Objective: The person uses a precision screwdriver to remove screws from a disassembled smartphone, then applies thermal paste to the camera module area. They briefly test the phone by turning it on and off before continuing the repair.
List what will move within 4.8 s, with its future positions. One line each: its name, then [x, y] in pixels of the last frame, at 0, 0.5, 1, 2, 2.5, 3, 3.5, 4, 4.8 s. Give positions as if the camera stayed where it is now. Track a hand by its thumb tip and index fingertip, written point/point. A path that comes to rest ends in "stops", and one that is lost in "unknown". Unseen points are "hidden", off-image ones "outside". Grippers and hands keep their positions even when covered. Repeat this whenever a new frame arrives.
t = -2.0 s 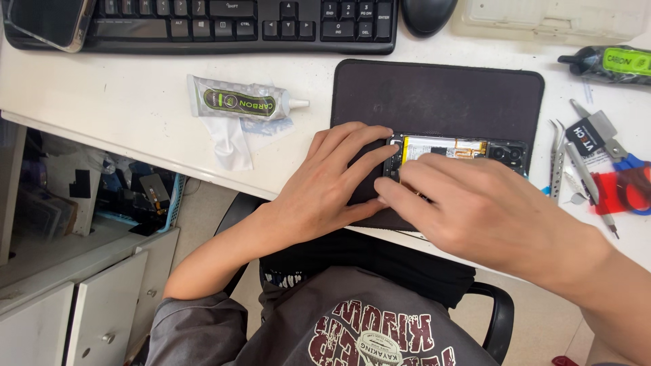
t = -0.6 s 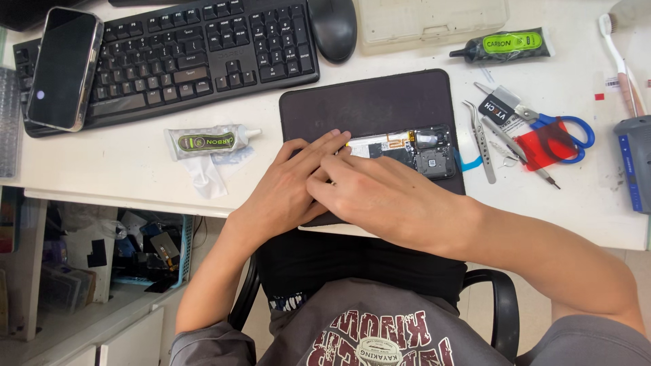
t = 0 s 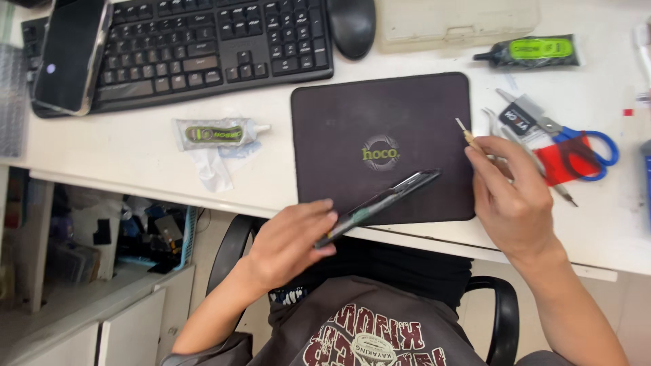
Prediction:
black smartphone with back cover removed: [376, 209] [371, 191] [380, 217] [365, 252] [382, 265] [386, 269] [408, 270] [397, 264] [422, 258]
left hand: [334, 245]/[332, 212] [317, 211]/[321, 192] [321, 231]/[327, 215] [288, 256]/[296, 242] [308, 275]/[310, 255] [365, 289]/[349, 253] [391, 273]/[381, 245] [359, 260]/[359, 244] [388, 258]/[402, 237]
right hand: [478, 162]/[471, 151] [418, 190]/[424, 157] [416, 214]/[422, 185] [439, 255]/[435, 226] [467, 262]/[449, 249] [442, 272]/[431, 258] [403, 284]/[412, 246] [424, 269]/[430, 241] [444, 256]/[453, 234]

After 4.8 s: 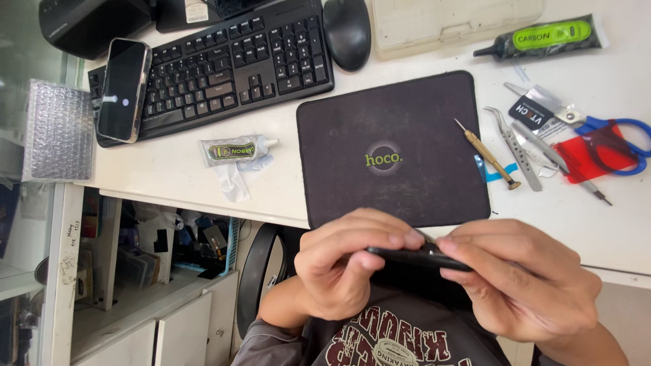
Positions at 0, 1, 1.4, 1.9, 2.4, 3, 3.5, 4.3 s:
black smartphone with back cover removed: [419, 259] [409, 199] [369, 185] [397, 194] [368, 203] [390, 223] [391, 229] [391, 249]
left hand: [378, 257]/[397, 237] [354, 188]/[373, 171] [308, 158]/[334, 147] [310, 178]/[390, 144] [308, 171]/[403, 181] [339, 179]/[423, 182] [340, 185]/[426, 200] [335, 203]/[429, 237]
right hand: [448, 259]/[455, 236] [430, 208]/[452, 174] [411, 204]/[418, 192] [443, 205]/[465, 178] [423, 232]/[436, 207] [421, 279]/[420, 218] [402, 308]/[422, 253] [412, 312]/[441, 279]

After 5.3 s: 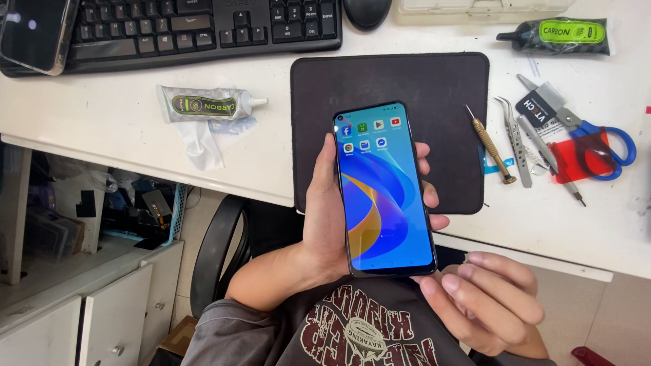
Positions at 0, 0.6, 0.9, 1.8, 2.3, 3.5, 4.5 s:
black smartphone with back cover removed: [384, 189] [389, 187] [388, 186] [397, 293] [393, 291] [405, 291] [402, 290]
left hand: [330, 131]/[425, 146] [330, 133]/[422, 149] [329, 134]/[421, 148] [349, 273]/[424, 275] [352, 277]/[423, 271] [408, 293]/[407, 270] [403, 294]/[402, 272]
right hand: [424, 267]/[419, 286] [435, 273]/[421, 271] [437, 267]/[420, 266] [405, 307]/[410, 237] [406, 279]/[408, 253] [421, 300]/[429, 273] [424, 289]/[430, 273]

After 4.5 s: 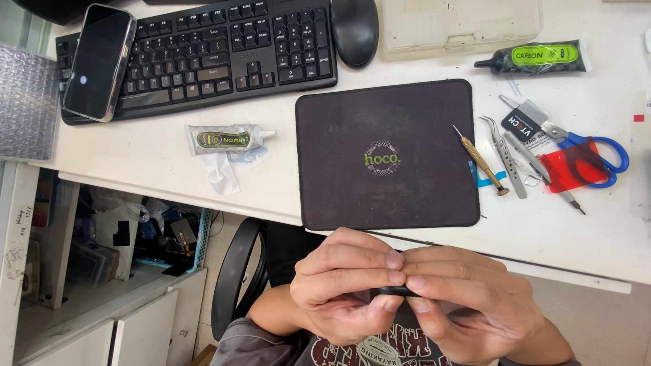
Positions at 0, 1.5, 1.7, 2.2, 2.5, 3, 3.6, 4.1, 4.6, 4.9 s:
black smartphone with back cover removed: [397, 291] [407, 290] [406, 290] [419, 291] [420, 291] [421, 291] [409, 287] [409, 289] [384, 274] [341, 245]
left hand: [398, 295]/[394, 273] [368, 292]/[372, 274] [368, 290]/[374, 275] [372, 294]/[382, 278] [357, 297]/[384, 278] [360, 305]/[388, 281] [376, 289]/[376, 272] [390, 294]/[374, 275] [354, 271]/[355, 258] [301, 219]/[308, 210]
right hand: [418, 291]/[420, 274] [451, 292]/[433, 265] [449, 294]/[432, 269] [458, 287]/[445, 265] [462, 285]/[447, 262] [470, 289]/[450, 270] [454, 290]/[437, 259] [427, 287]/[426, 263] [399, 271]/[396, 249] [360, 270]/[362, 222]

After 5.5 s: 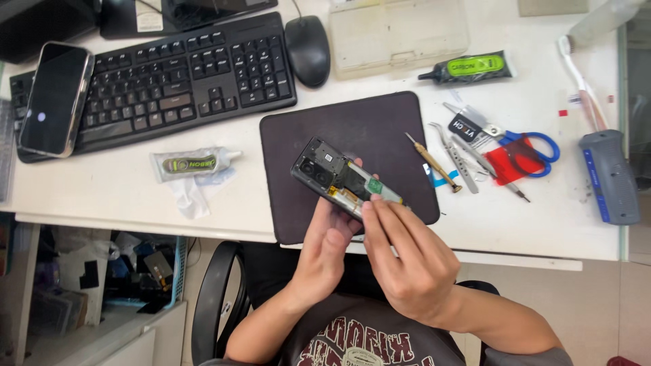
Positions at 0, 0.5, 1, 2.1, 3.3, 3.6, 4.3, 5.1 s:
black smartphone with back cover removed: [349, 185] [351, 181] [337, 178] stops
black glue tube with green label: [471, 68] [471, 68] [471, 68] [471, 68] [471, 68] [403, 65] [348, 140] [325, 128]
small black glue tube cap: [425, 76] [425, 76] [425, 76] [425, 76] [425, 76] [369, 81] [325, 113] [263, 158]
left hand: [335, 230]/[345, 167] [304, 257]/[319, 225] [307, 254]/[303, 222] outside [411, 295]/[428, 272] [269, 233]/[254, 180] [272, 176]/[255, 148] [250, 161]/[252, 157]
right hand: [373, 223]/[370, 204] [378, 213]/[360, 191] [464, 240]/[460, 231] [540, 176]/[540, 173] [549, 209]/[554, 201] [426, 79]/[408, 45] [375, 149]/[384, 134] [287, 144]/[287, 125]

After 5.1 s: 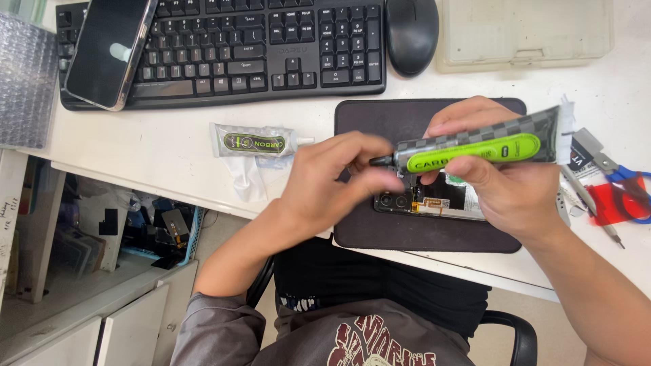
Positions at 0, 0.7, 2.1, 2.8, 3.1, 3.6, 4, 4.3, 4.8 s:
black glue tube with green label: [478, 147] [502, 165] [403, 246] [235, 271] [273, 255] [318, 264] [357, 295] [341, 302] [314, 281]
small black glue tube cap: [381, 161] [398, 183] [316, 117] stops
crumpled white tissue: [247, 180] [247, 180] [247, 180] [274, 178] [292, 177] [344, 249] [389, 275] [445, 244] [333, 185]
left hand: [383, 167]/[381, 161] [414, 209]/[406, 172] [380, 236]/[398, 205] [230, 281]/[243, 255] [278, 274]/[282, 251] [327, 291]/[316, 256] [355, 331]/[348, 288] [348, 336]/[343, 295] [325, 309]/[322, 264]
right hand: [454, 165]/[442, 138] [475, 187]/[461, 157] [412, 235]/[409, 224] [245, 193]/[224, 180] [283, 197]/[263, 185] [341, 273]/[336, 261] [406, 323]/[395, 299] [448, 271]/[452, 263] [334, 214]/[313, 192]

